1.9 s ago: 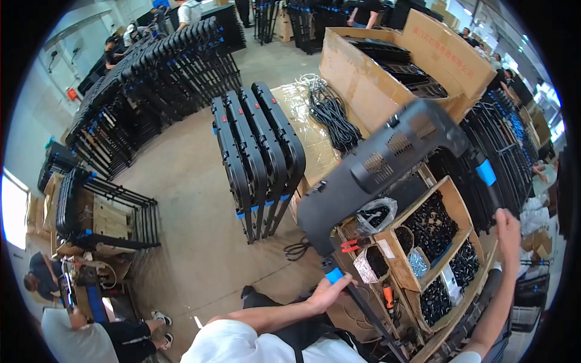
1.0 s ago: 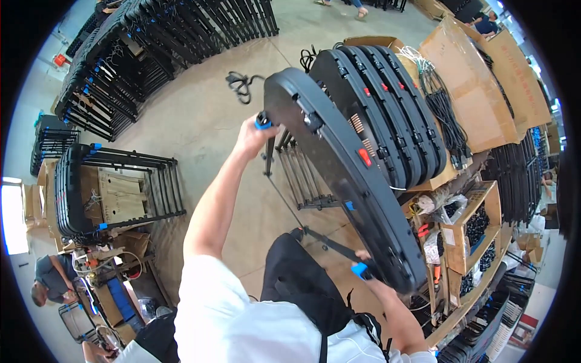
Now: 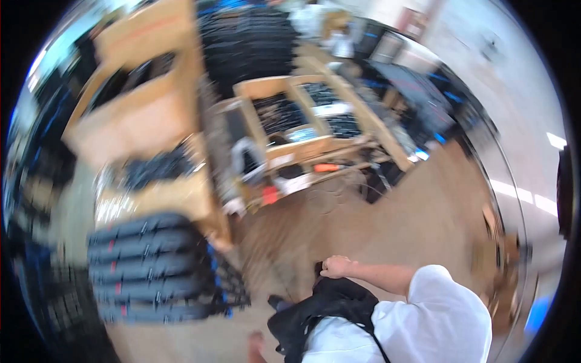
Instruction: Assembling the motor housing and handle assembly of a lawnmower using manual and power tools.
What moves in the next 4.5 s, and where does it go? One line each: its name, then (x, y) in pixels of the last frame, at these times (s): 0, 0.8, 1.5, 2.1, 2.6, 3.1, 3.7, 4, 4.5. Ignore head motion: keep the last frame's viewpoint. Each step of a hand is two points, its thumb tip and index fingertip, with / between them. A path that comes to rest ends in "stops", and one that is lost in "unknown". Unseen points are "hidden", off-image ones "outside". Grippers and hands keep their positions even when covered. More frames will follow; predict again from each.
black U-shaped tube frame with blue clips: (440, 123) (451, 134) (451, 190) (394, 127) (309, 125) (313, 140) (296, 161) (324, 141) (324, 141)
black pneumatic drill with air hose: hidden (370, 165) (370, 165) (370, 165) (370, 165) (370, 165) (366, 164) (409, 167) (430, 131)
left hand: (263, 332)/(261, 326) (333, 204)/(329, 204) (458, 194)/(451, 199) (340, 142)/(336, 146) (218, 181)/(216, 188) (205, 187)/(196, 190) (214, 166)/(203, 167) (350, 123)/(348, 123) (429, 122)/(429, 127)
right hand: (323, 274)/(325, 271) (437, 137)/(433, 141) (412, 239)/(407, 232) (444, 203)/(439, 204) (410, 138)/(410, 140) (389, 151)/(385, 152) (365, 172)/(371, 170) (407, 173)/(408, 177) (427, 135)/(428, 142)

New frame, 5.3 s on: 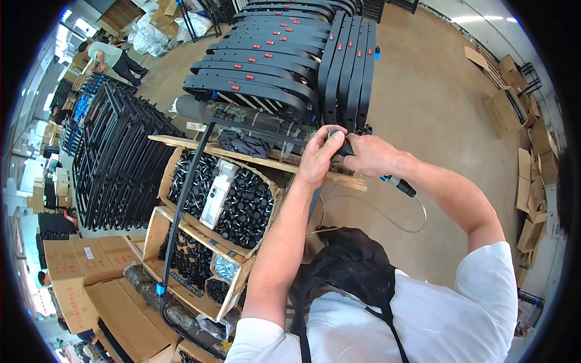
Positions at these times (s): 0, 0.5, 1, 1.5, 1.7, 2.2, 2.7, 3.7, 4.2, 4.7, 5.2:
black pneumatic drill with air hose: (350, 150) (350, 148) (258, 110) (193, 102) (193, 102) (196, 106) (188, 103) (153, 222) (152, 222) (172, 243) (272, 298)
left hand: (339, 134)/(344, 132) (342, 129)/(348, 129) (243, 95)/(255, 91) (179, 95)/(189, 91) (180, 95)/(189, 92) (182, 99)/(190, 96) (175, 94)/(183, 92) (136, 219)/(142, 211) (137, 219)/(144, 211) (156, 239)/(165, 230) (260, 293)/(267, 282)
right hand: (347, 160)/(357, 153) (353, 165)/(360, 164) (260, 126)/(278, 126) (195, 110)/(204, 109) (198, 110)/(209, 109) (201, 116)/(208, 115) (196, 112)/(203, 109) (157, 227)/(167, 219) (161, 227)/(164, 223) (181, 249)/(193, 234) (282, 301)/(301, 288)

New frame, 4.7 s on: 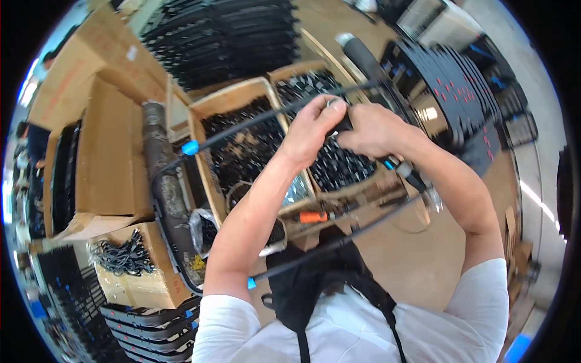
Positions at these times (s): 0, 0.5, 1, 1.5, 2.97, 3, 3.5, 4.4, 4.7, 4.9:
black pneumatic drill with air hose: (350, 125) (376, 246) (369, 246) (367, 249) (218, 202) (218, 201) (217, 197) (213, 198) (214, 203) (223, 203)
left hand: (340, 105)/(348, 109) (374, 237)/(378, 232) (367, 239)/(371, 234) (366, 240)/(369, 233) (205, 181)/(209, 189) (205, 181)/(208, 188) (203, 177)/(203, 188) (207, 180)/(200, 191) (210, 186)/(201, 195) (215, 184)/(206, 194)
right hand: (347, 139)/(361, 140) (371, 257)/(385, 256) (365, 257)/(378, 249) (365, 261)/(369, 256) (227, 211)/(215, 186) (227, 210)/(215, 186) (221, 210)/(213, 179) (221, 211)/(215, 194) (223, 215)/(217, 198) (232, 213)/(225, 194)

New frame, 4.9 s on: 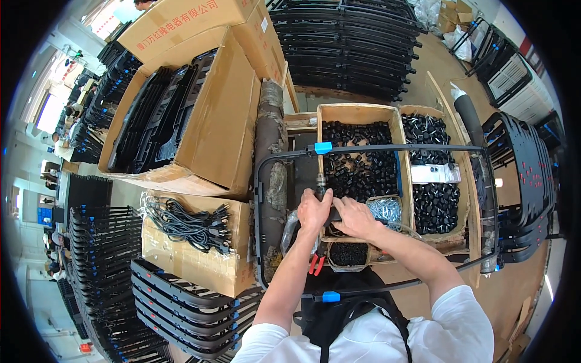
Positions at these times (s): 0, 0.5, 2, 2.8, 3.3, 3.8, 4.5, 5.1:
black pneumatic drill with air hose: (330, 211) (335, 204) (336, 204) (329, 335) (325, 327) (325, 322) (324, 320) (326, 325)
left hand: (330, 190)/(313, 195) (336, 186)/(318, 191) (339, 185)/(320, 187) (324, 320)/(323, 322) (322, 310)/(320, 311) (323, 306)/(319, 306) (322, 303)/(319, 302) (323, 308)/(321, 309)
right hand: (337, 224)/(339, 204) (341, 218)/(344, 197) (342, 218)/(341, 199) (336, 342)/(333, 325) (331, 332)/(333, 314) (330, 330)/(334, 310) (328, 329)/(328, 316) (331, 333)/(332, 322)

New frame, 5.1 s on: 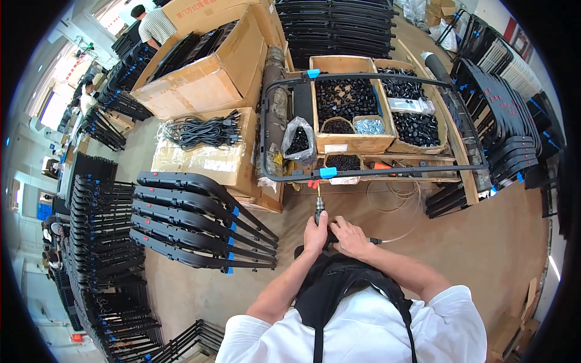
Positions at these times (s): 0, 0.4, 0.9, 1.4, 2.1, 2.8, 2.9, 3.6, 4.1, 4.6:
black pneumatic drill with air hose: (329, 231) (339, 229) (338, 228) (339, 223) (339, 229) (401, 215) (421, 203) (434, 178) stops
black round-headed foot bolt: hidden hidden hidden hidden hidden hidden hidden (408, 134) (433, 83) (444, 85)
black round-headed foot bolt: hidden hidden hidden hidden hidden hidden hidden hidden (407, 142) (458, 149)
left hand: (324, 212)/(323, 221) (334, 209)/(333, 219) (334, 208)/(331, 218) (335, 204)/(330, 213) (337, 209)/(333, 216) (382, 194)/(379, 194) (399, 165)/(397, 165) (412, 134)/(409, 129) (436, 85)/(435, 81) (444, 85)/(447, 83)
right hand: (335, 245)/(334, 228) (345, 243)/(345, 218) (344, 241)/(345, 216) (342, 238)/(346, 208) (345, 240)/(344, 223) (397, 235)/(403, 220) (414, 221)/(422, 209) (448, 195)/(446, 195) (408, 143)/(406, 145) (459, 151)/(456, 147)

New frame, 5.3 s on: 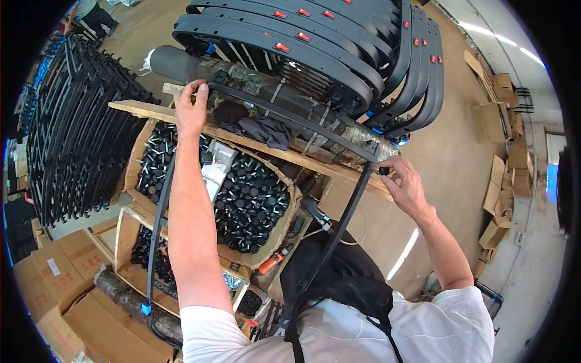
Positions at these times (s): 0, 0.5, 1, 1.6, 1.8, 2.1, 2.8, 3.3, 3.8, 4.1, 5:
black U-shaped tube frame with blue clips: (250, 231) (250, 231) (250, 231) (250, 231) (250, 231) (250, 231) (250, 231) (229, 240) (229, 246) (230, 242) (236, 237)
black round-headed foot bolt: (198, 91) (192, 94) (197, 92) (195, 95) (204, 89) (199, 93) (202, 91) (202, 91) (215, 82) (215, 84) (204, 97)
black round-headed foot bolt: (384, 171) (371, 168) (374, 169) (373, 168) (376, 167) (369, 168) stops
left hand: (195, 91)/(198, 84) (198, 90)/(198, 80) (199, 89)/(197, 81) (197, 90)/(198, 80) (206, 87)/(202, 77) (207, 95)/(193, 78) (183, 99)/(165, 100) (158, 199)/(165, 206) (158, 193)/(168, 201) (160, 189)/(169, 194) (161, 175)/(159, 168)
right hand: (383, 178)/(380, 166) (373, 175)/(373, 164) (369, 174)/(381, 160) (390, 178)/(392, 172) (391, 177)/(391, 167) (368, 173)/(381, 164) (367, 169)/(384, 168) (251, 103)/(242, 99) (217, 70)/(222, 67) (219, 82)/(220, 73) (199, 94)/(205, 78)

